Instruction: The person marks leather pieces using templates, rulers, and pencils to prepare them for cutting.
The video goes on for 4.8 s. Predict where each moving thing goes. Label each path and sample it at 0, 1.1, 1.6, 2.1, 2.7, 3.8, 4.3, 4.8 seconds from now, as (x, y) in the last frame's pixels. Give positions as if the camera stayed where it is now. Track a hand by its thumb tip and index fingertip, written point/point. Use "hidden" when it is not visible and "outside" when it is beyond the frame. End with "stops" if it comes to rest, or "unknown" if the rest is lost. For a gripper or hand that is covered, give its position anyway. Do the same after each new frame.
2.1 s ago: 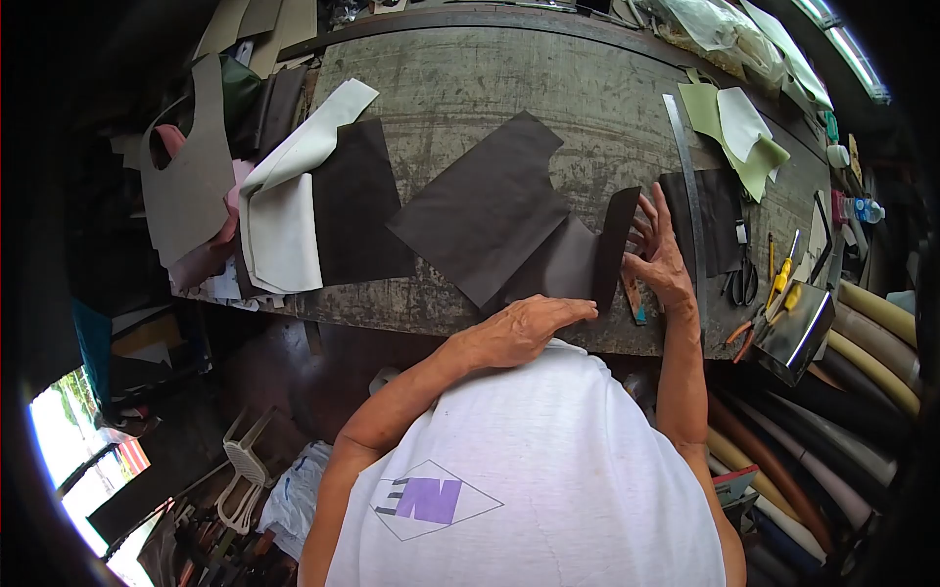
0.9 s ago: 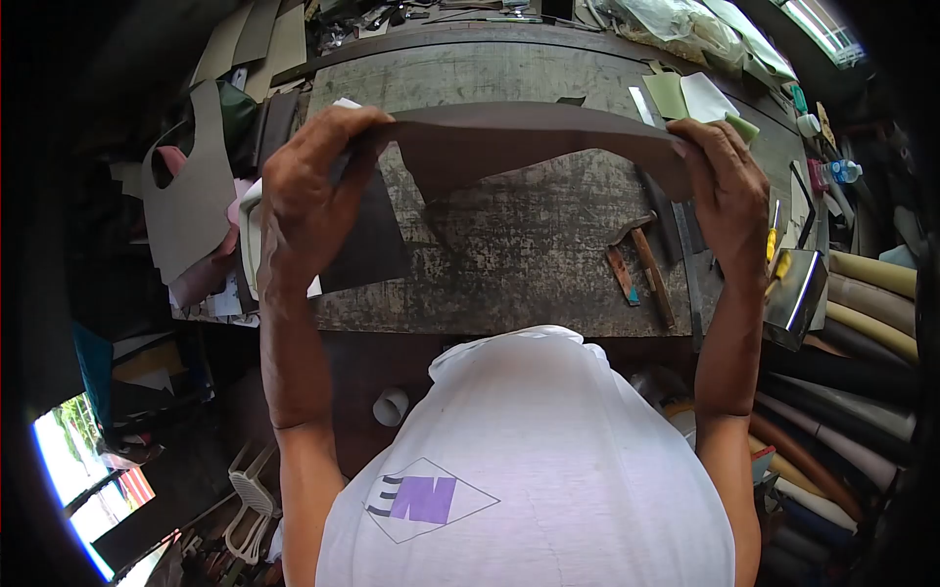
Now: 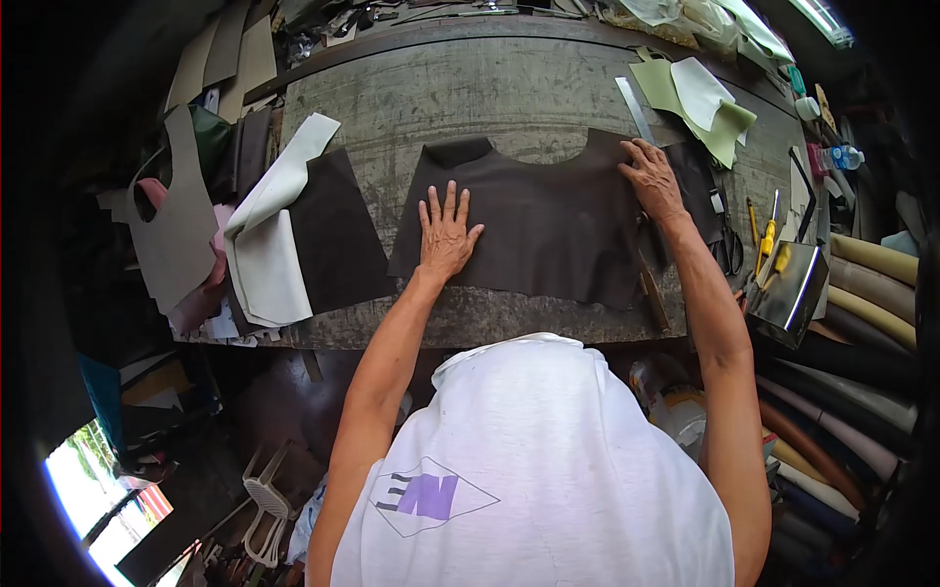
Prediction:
dark brown leather panel with curved cutout: (532, 227) hidden (493, 206) stops
long steel ruler: (651, 147) (659, 174) (604, 158) (570, 162) (560, 160) (569, 161) stops
right hand: (632, 175)/(624, 166) (681, 256)/(689, 251) (676, 214)/(687, 204) (630, 184)/(635, 166) (621, 178)/(622, 156) (633, 178)/(635, 158) stops

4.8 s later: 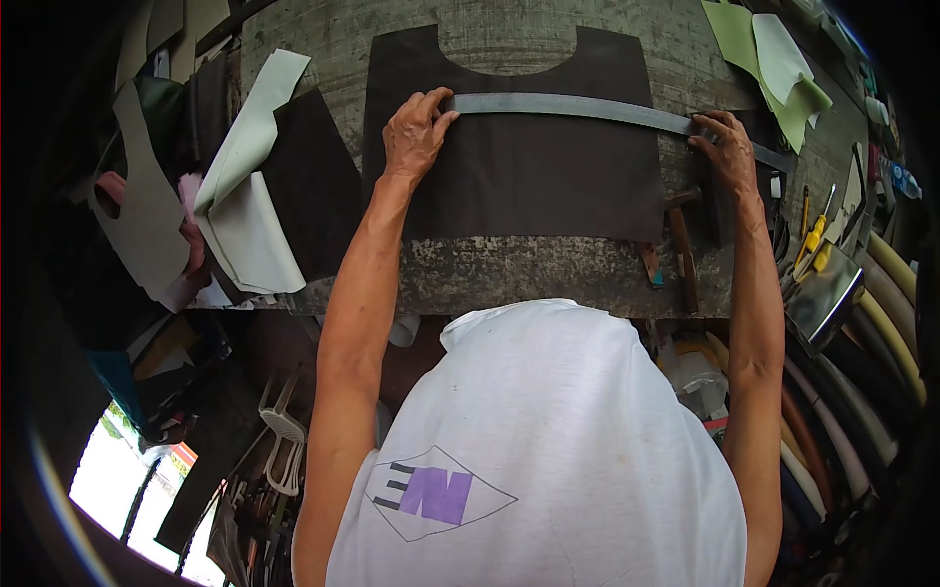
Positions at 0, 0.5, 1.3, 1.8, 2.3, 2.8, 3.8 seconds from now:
long steel ruler: (624, 112) (624, 106) (625, 109) (629, 109) (630, 108) (637, 110) (655, 114)
left hand: (456, 113)/(449, 92) (455, 107)/(449, 86) (455, 110)/(450, 94) (455, 110)/(451, 90) (455, 111)/(449, 94) (454, 112)/(449, 92) (450, 161)/(442, 137)
right hand: (695, 139)/(697, 115) (695, 134)/(696, 112) (697, 135)/(695, 112) (696, 134)/(692, 111) (698, 136)/(694, 111) (701, 138)/(698, 111) (784, 257)/(792, 248)

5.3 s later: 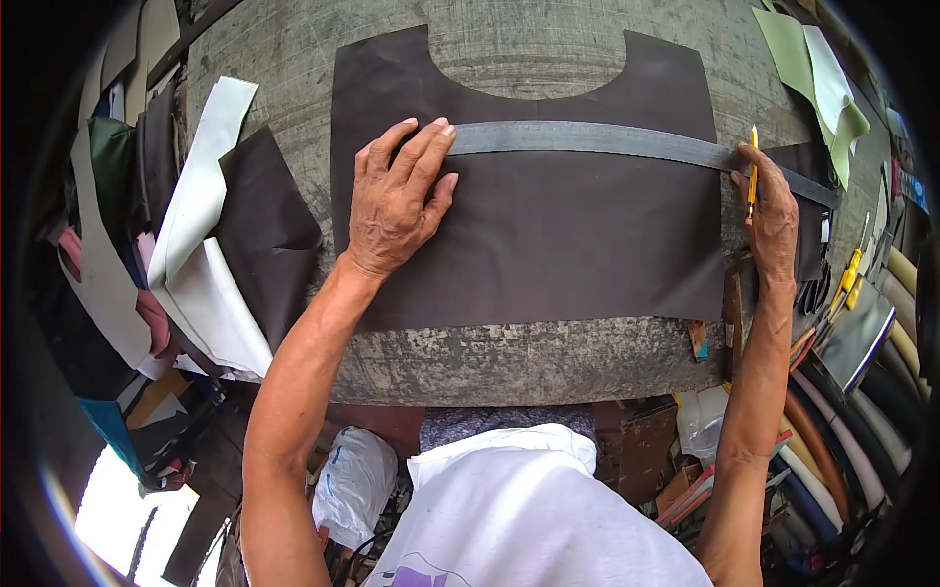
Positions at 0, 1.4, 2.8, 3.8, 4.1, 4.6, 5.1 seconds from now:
yellow pencil: (752, 175) (746, 183) (574, 212) (676, 209) (663, 209) stops
left hand: (447, 176)/(449, 128) (449, 175)/(441, 119) (462, 129)/(569, 105) (484, 133)/(589, 129) (481, 132)/(588, 129) (470, 131)/(588, 126) (464, 133)/(586, 128)
right hand: (739, 176)/(745, 147) (745, 182)/(745, 150) (554, 211)/(563, 193) (665, 204)/(673, 188) (651, 203)/(662, 188) (645, 206)/(656, 188) (644, 199)/(656, 180)

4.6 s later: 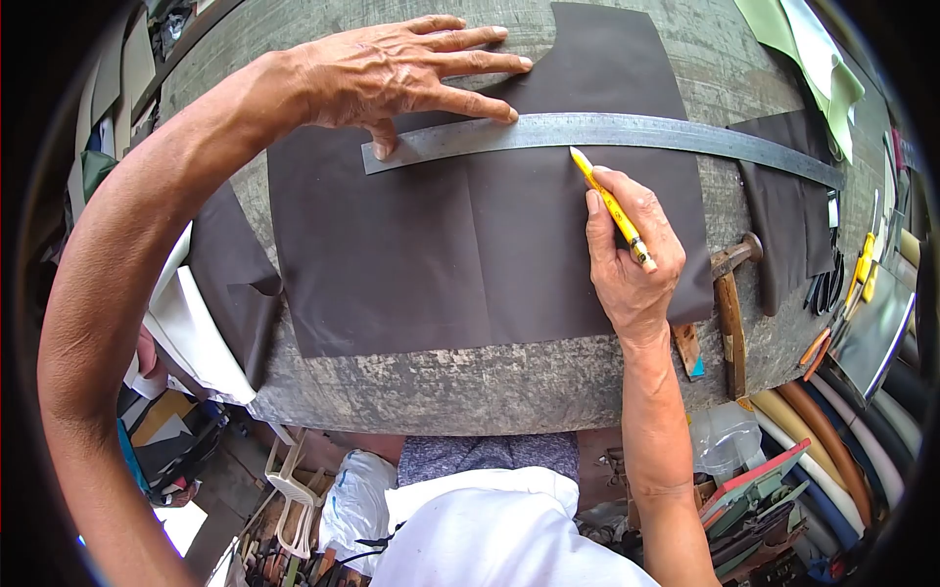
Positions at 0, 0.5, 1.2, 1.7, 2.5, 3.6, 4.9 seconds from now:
long steel ruler: (617, 129) (617, 129) (618, 124) (614, 122) (592, 121) (623, 126) (600, 122)
yellow pencil: (613, 208) (615, 199) (623, 176) (620, 157) (402, 194) (564, 176) (526, 169)
left hand: (391, 141)/(514, 114) (386, 144)/(514, 117) (394, 142)/(514, 134) stops
right hand: (593, 197)/(601, 172) (591, 189)/(600, 163) (594, 164)/(602, 148) (586, 152)/(600, 147) (383, 194)/(379, 172) (533, 170)/(537, 153) (490, 167)/(493, 150)

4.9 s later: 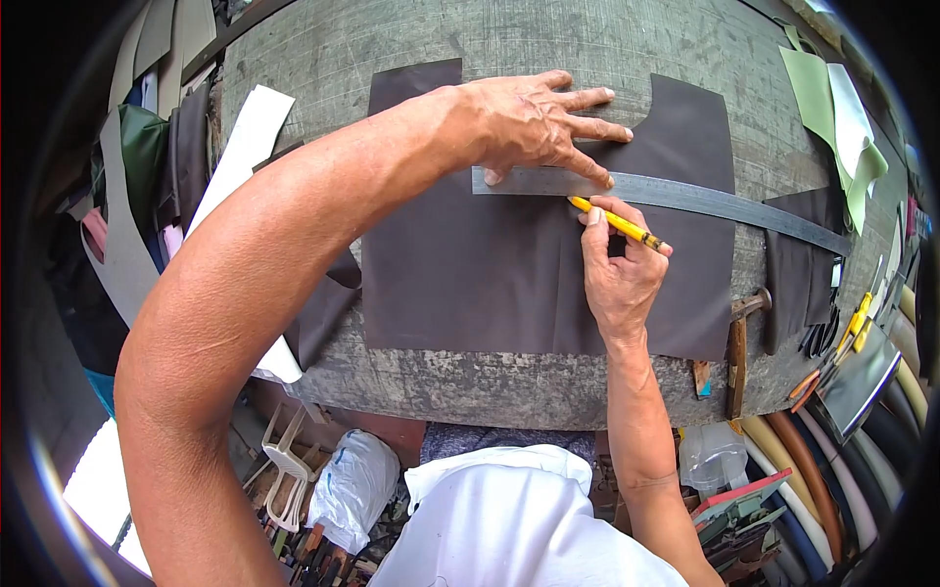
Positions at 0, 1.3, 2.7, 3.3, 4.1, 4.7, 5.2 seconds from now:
long steel ruler: (676, 195) (678, 195) (694, 192) (696, 187) (715, 150) (687, 141) (687, 141)
yellow pencil: (618, 225) (557, 231) (684, 233) (770, 214) (797, 169) (733, 227) (710, 221)
left hand: (502, 172)/(607, 184) (495, 172)/(606, 182) (544, 167)/(611, 171) (475, 254)/(447, 213) (448, 247)/(413, 203) (394, 154)/(372, 109) (392, 140)/(378, 94)
right hand: (589, 215)/(595, 203) (540, 221)/(550, 208) (670, 223)/(675, 213) (740, 220)/(749, 190) (779, 171)/(776, 138) (704, 217)/(704, 205) (672, 208)/(683, 200)

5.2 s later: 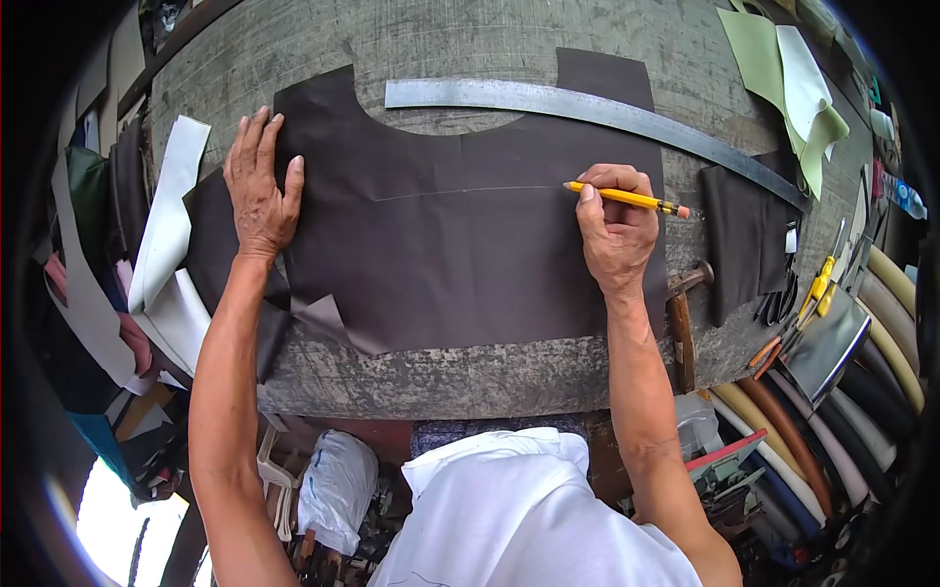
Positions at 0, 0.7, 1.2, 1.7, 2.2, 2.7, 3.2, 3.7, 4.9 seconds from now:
yellow pencil: (627, 198) (623, 205) (619, 209) (618, 208) (620, 204) (620, 204) (621, 203) (622, 201) (647, 188)
right hand: (584, 188)/(595, 179) (578, 193)/(591, 184) (575, 196)/(586, 186) (574, 196)/(586, 184) (576, 191)/(588, 181) (575, 190)/(586, 184) (575, 191)/(585, 184) (576, 190)/(588, 182) (617, 172)/(630, 154)

